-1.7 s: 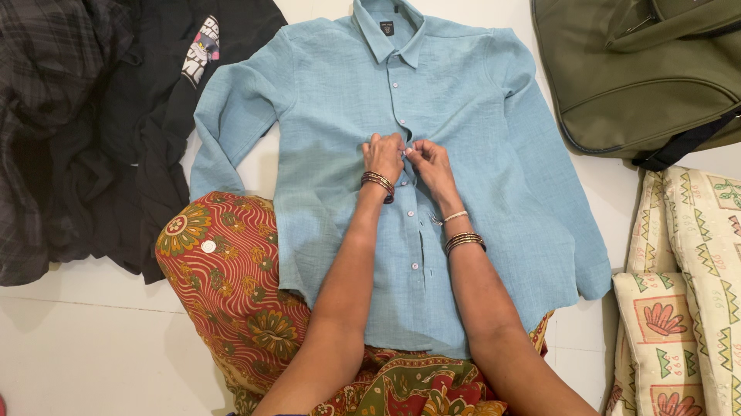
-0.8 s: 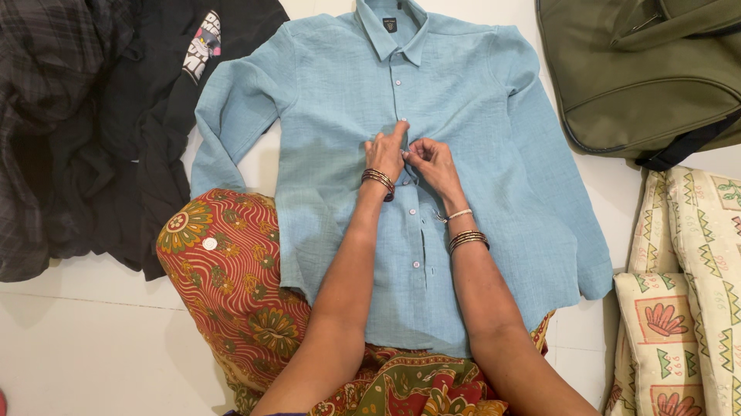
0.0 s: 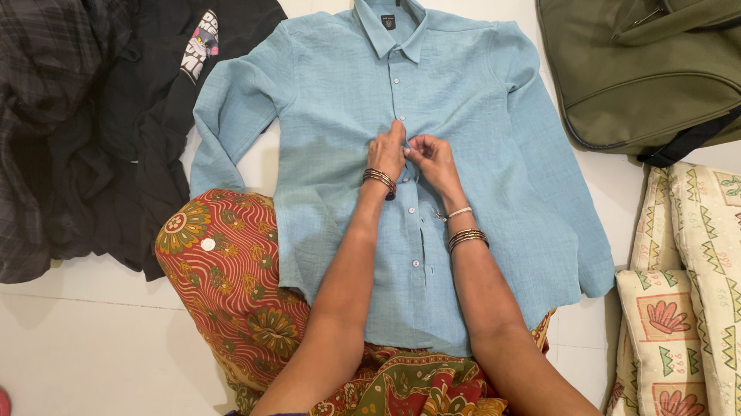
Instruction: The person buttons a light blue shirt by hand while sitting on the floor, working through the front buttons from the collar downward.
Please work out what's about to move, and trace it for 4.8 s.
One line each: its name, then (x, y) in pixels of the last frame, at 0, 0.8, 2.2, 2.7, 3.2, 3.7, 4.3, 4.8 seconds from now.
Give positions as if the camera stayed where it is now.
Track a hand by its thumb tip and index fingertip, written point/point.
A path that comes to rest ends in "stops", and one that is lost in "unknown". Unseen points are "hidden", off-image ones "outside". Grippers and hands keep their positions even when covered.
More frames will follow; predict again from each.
left hand: (401, 147)/(399, 132) (401, 143)/(404, 141) (400, 141)/(405, 135) (403, 140)/(406, 134) (399, 137)/(401, 134) (399, 135)/(402, 132) (393, 139)/(396, 129) (407, 188)/(407, 186)
right hand: (407, 150)/(408, 148) (416, 140)/(413, 142) (409, 144)/(410, 139) (413, 143)/(415, 138) (409, 149)/(407, 142) (408, 149)/(404, 143) (423, 145)/(418, 135) (418, 199)/(422, 190)

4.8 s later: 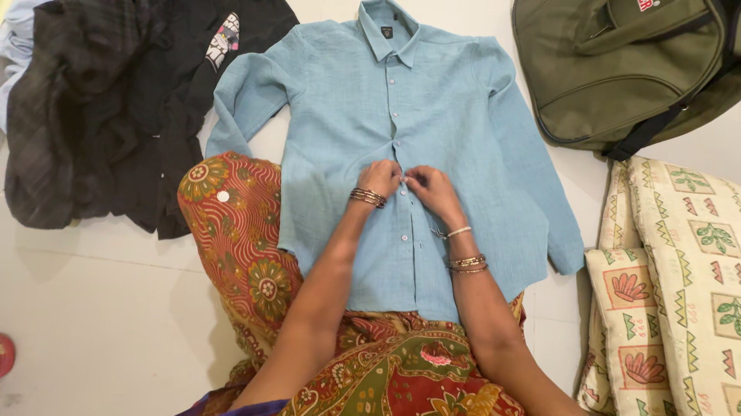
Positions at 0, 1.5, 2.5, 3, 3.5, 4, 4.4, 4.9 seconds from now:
left hand: (398, 175)/(397, 173) (392, 182)/(392, 181) (394, 178)/(391, 178) (396, 186)/(383, 177) (391, 189)/(385, 178) (390, 170)/(384, 168) (383, 171)/(385, 170) (391, 183)/(383, 172)
right hand: (407, 180)/(410, 174) (397, 181)/(404, 180) (405, 177)/(407, 173) (407, 177)/(406, 170) (407, 177)/(407, 163) (406, 173)/(405, 162) (408, 173)/(411, 160) (410, 176)/(415, 159)

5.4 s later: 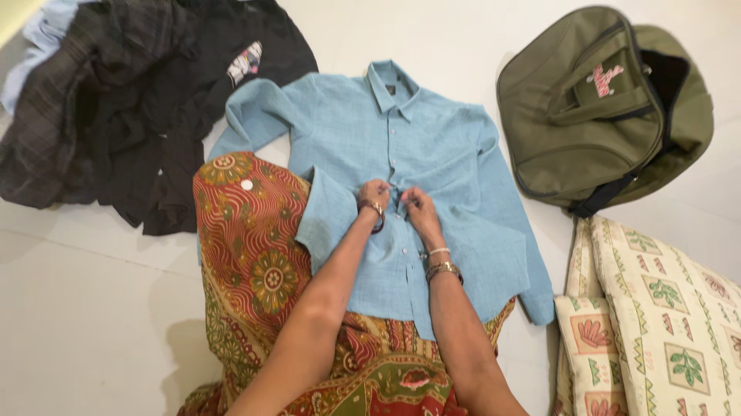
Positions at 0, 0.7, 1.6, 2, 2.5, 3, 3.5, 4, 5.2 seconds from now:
light blue button-up shirt: (394, 191) (400, 200) (404, 204) (406, 199) (408, 192) (408, 189) (408, 189) (410, 198) (399, 190)
left hand: (388, 190)/(388, 186) (392, 219)/(381, 209) (397, 222)/(390, 212) (400, 207)/(400, 201) (400, 201)/(407, 195) (399, 206)/(410, 192) (397, 200)/(404, 177) (398, 198)/(399, 191) (397, 199)/(395, 195)
right hand: (406, 202)/(404, 198) (401, 216)/(401, 213) (402, 220)/(407, 209) (403, 212)/(409, 201) (402, 209)/(409, 195) (409, 204)/(417, 191) stops

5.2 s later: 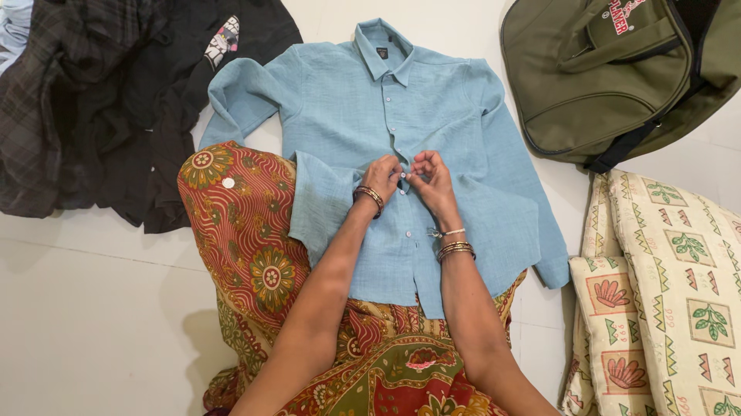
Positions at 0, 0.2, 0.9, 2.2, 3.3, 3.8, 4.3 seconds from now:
right hand: (406, 176)/(416, 160) (402, 178)/(412, 161) (404, 171)/(410, 164) (402, 172)/(409, 172) (406, 168)/(417, 162) (406, 170)/(415, 165) (420, 180)/(420, 181)

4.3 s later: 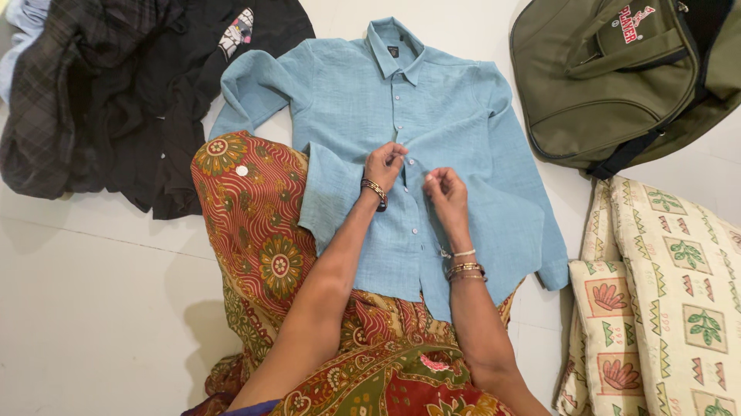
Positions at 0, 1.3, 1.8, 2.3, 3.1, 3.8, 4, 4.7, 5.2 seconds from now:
left hand: (403, 157)/(406, 152) (408, 198)/(409, 192) (416, 195)/(419, 187) (415, 198)/(424, 184) (418, 202)/(423, 194) (421, 201)/(429, 195) (423, 201)/(427, 194) (415, 203)/(420, 189) (413, 201)/(423, 192)
right hand: (429, 176)/(430, 177) (411, 211)/(419, 202) (437, 196)/(434, 197) (433, 195)/(430, 195) (428, 203)/(429, 205) (434, 194)/(431, 202) (430, 199)/(430, 204) (425, 203)/(423, 202) (422, 204)/(422, 198)

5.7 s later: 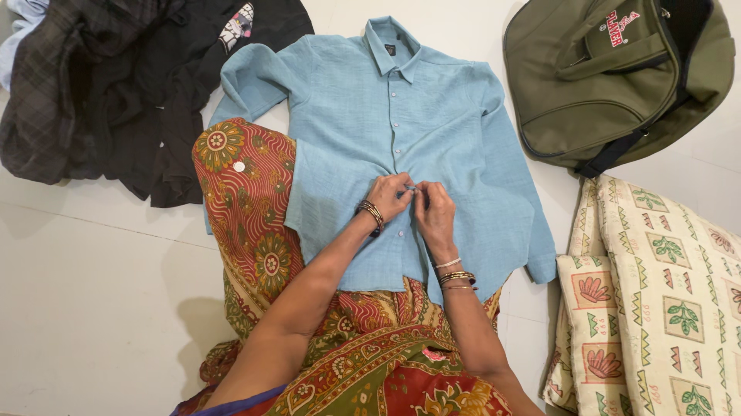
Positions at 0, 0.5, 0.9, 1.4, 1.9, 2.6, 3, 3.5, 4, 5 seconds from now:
left hand: (409, 191)/(409, 185) (400, 185)/(404, 182) (403, 182)/(407, 179) (389, 260)/(390, 248) (385, 266)/(381, 263) stops
right hand: (418, 191)/(419, 187) (408, 195)/(411, 194) (404, 201)/(409, 200) (412, 246)/(415, 235) (416, 258)/(417, 249) stops

